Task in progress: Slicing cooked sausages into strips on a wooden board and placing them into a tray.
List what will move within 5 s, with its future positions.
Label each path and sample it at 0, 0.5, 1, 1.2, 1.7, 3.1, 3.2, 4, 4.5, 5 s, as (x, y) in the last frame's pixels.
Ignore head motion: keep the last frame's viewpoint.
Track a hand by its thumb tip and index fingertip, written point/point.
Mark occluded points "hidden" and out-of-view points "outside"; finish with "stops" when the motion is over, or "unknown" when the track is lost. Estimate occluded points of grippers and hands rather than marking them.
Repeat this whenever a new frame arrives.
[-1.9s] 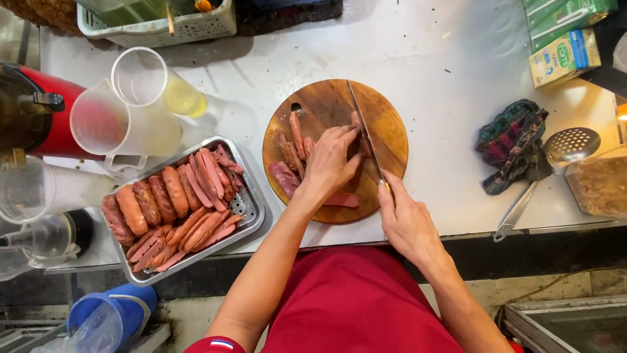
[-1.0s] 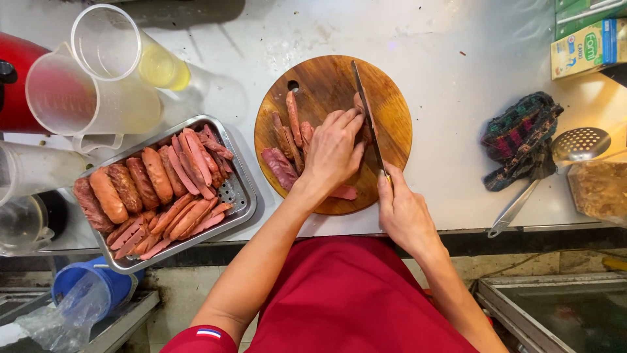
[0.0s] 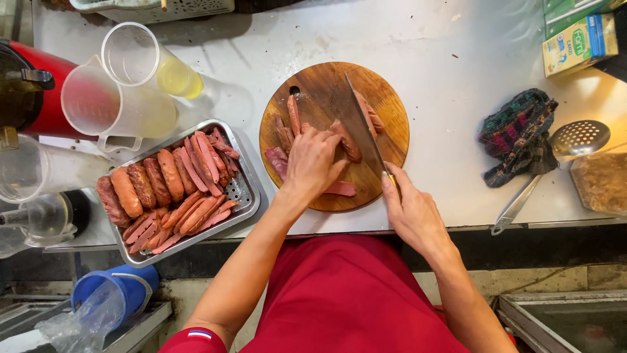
browned sausage half: (345, 140) (368, 121) (367, 120) (368, 120) (365, 122) hidden hidden hidden hidden hidden
flat pink sausage slice: (339, 188) (339, 188) (339, 188) (339, 188) (339, 188) (359, 115) (362, 115) (361, 119) stops
left hand: (344, 163)/(338, 138) (361, 145)/(359, 112) (361, 147)/(359, 111) (360, 146)/(358, 112) (363, 150)/(358, 118) (366, 129)/(358, 111) (367, 139)/(363, 119) (361, 136)/(361, 110) (360, 139)/(359, 115) (353, 136)/(351, 116)
right hand: (384, 180)/(387, 165) (388, 179)/(393, 162) (384, 177)/(388, 162) (387, 187)/(391, 172) (381, 173)/(385, 159) (388, 179)/(393, 165) (389, 177)/(393, 163) (384, 177)/(388, 161) (389, 192)/(393, 179) (389, 179)/(391, 166)

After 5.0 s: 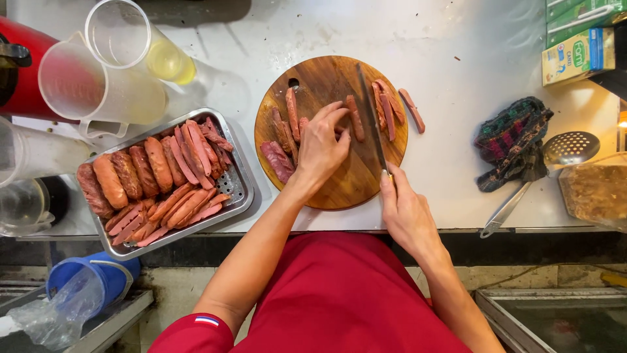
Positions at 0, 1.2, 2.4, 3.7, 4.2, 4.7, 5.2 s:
kitchen knife: (373, 122) (366, 130) (365, 122) (365, 128) (348, 135) (360, 127) (360, 124)
short reddish sausage piece: (303, 128) (320, 129) (356, 113) (343, 99) (349, 126) hidden hidden
narrow pink sausage slice: hidden (326, 161) hidden hidden (325, 146) (346, 113) (344, 115)
left hand: (347, 132)/(346, 110) (330, 126)/(322, 123) (354, 142)/(355, 113) (346, 133)/(344, 111) (331, 162)/(317, 157) (353, 140)/(348, 121) (353, 139)/(347, 119)
right hand: (384, 178)/(385, 163) (382, 185)/(385, 168) (381, 179)/(384, 165) (382, 184)/(383, 171) (370, 187)/(372, 170) (377, 183)/(380, 165) (377, 181)/(377, 168)

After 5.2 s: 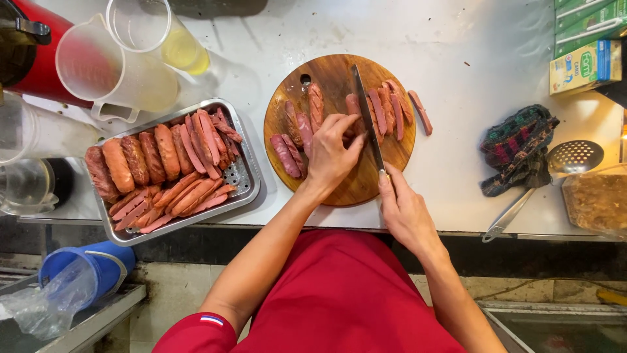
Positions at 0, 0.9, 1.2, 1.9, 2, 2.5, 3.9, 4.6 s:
kitchen knife: (368, 122) (362, 119) (361, 119) (364, 117) (361, 119) (372, 122) (355, 124) (351, 122)
long scored sausage half: (315, 106) (315, 106) (315, 106) (315, 106) (315, 106) (316, 95) (347, 116) (344, 116)
left hand: (361, 137)/(356, 117) (353, 134)/(354, 109) (352, 136)/(353, 109) (354, 133)/(351, 109) (349, 130)/(347, 106) (331, 116)/(325, 97) (347, 137)/(345, 107) (342, 140)/(342, 114)
right hand: (383, 177)/(382, 167) (376, 176)/(379, 159) (375, 178)/(378, 161) (375, 172)/(378, 158) (375, 177)/(378, 161) (383, 185)/(386, 167) (371, 179)/(373, 162) (366, 179)/(369, 166)

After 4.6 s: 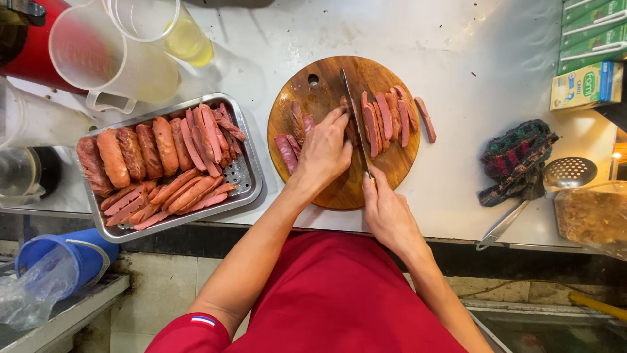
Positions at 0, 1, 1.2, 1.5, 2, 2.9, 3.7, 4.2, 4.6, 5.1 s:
kitchen knife: (356, 125) (371, 122) (346, 130) (346, 135) (358, 129) (355, 127) (357, 139) (359, 138) (352, 135) (351, 136)
dark brown sausage piece: (298, 122) (298, 122) (297, 117) (296, 111) (342, 126) stops
left hand: (345, 141)/(347, 115) (342, 135)/(343, 118) (307, 109)/(301, 102) (303, 114)/(291, 112) (338, 132)/(340, 114) (343, 153)/(345, 117) (341, 151)/(343, 125) stops
right hand: (368, 183)/(370, 169) (380, 185)/(384, 167) (369, 191)/(371, 173) (364, 192)/(366, 179) (373, 183)/(373, 174) (369, 184)/(372, 168) (371, 195)/(373, 179) (374, 195)/(377, 178) (369, 193)/(371, 175) (366, 193)/(369, 175)

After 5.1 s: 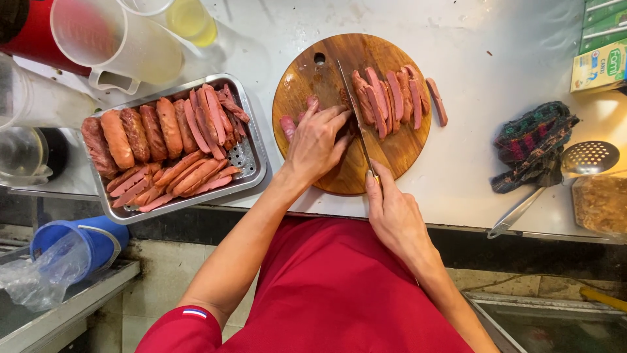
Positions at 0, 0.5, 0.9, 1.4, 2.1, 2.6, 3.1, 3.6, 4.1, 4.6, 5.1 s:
kitchen knife: (356, 121) (362, 128) (360, 129) (357, 123) (386, 106) (358, 123) (359, 119) (351, 113) (348, 116) (352, 122) (357, 124)
dark pink sausage half: (312, 103) (312, 103) (312, 103) (312, 103) (318, 95) (323, 88) (344, 107) stops
left hand: (345, 137)/(349, 111) (342, 138)/(347, 112) (343, 139)/(348, 113) (349, 142)/(345, 116) (334, 118)/(333, 100) (335, 94)/(328, 79) (339, 125)/(339, 100) (341, 131)/(340, 105) (338, 130)/(340, 106) (339, 131)/(338, 107) (338, 127)/(336, 102)
right hand: (370, 179)/(374, 162) (374, 187)/(376, 171) (375, 188)/(378, 174) (374, 179)/(374, 163) (391, 174)/(397, 156) (376, 178)/(377, 166) (373, 176)/(376, 163) (370, 174)/(372, 158) (367, 175)/(369, 158) (367, 180)/(369, 167) (374, 184)/(376, 167)

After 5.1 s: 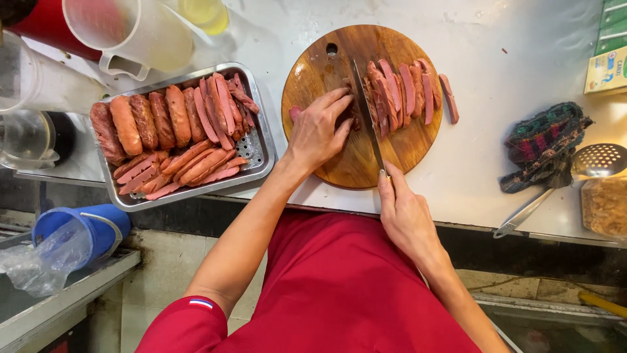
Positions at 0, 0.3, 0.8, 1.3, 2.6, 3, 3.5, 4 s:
dark pink sausage half: (354, 105) (357, 108) (355, 108) (356, 111) (375, 106) hidden hidden hidden
right hand: (383, 179)/(385, 163) (377, 174)/(380, 157) (374, 174)/(376, 158) (374, 174)/(377, 160) (383, 171)/(384, 157) (380, 168)/(383, 149) stops

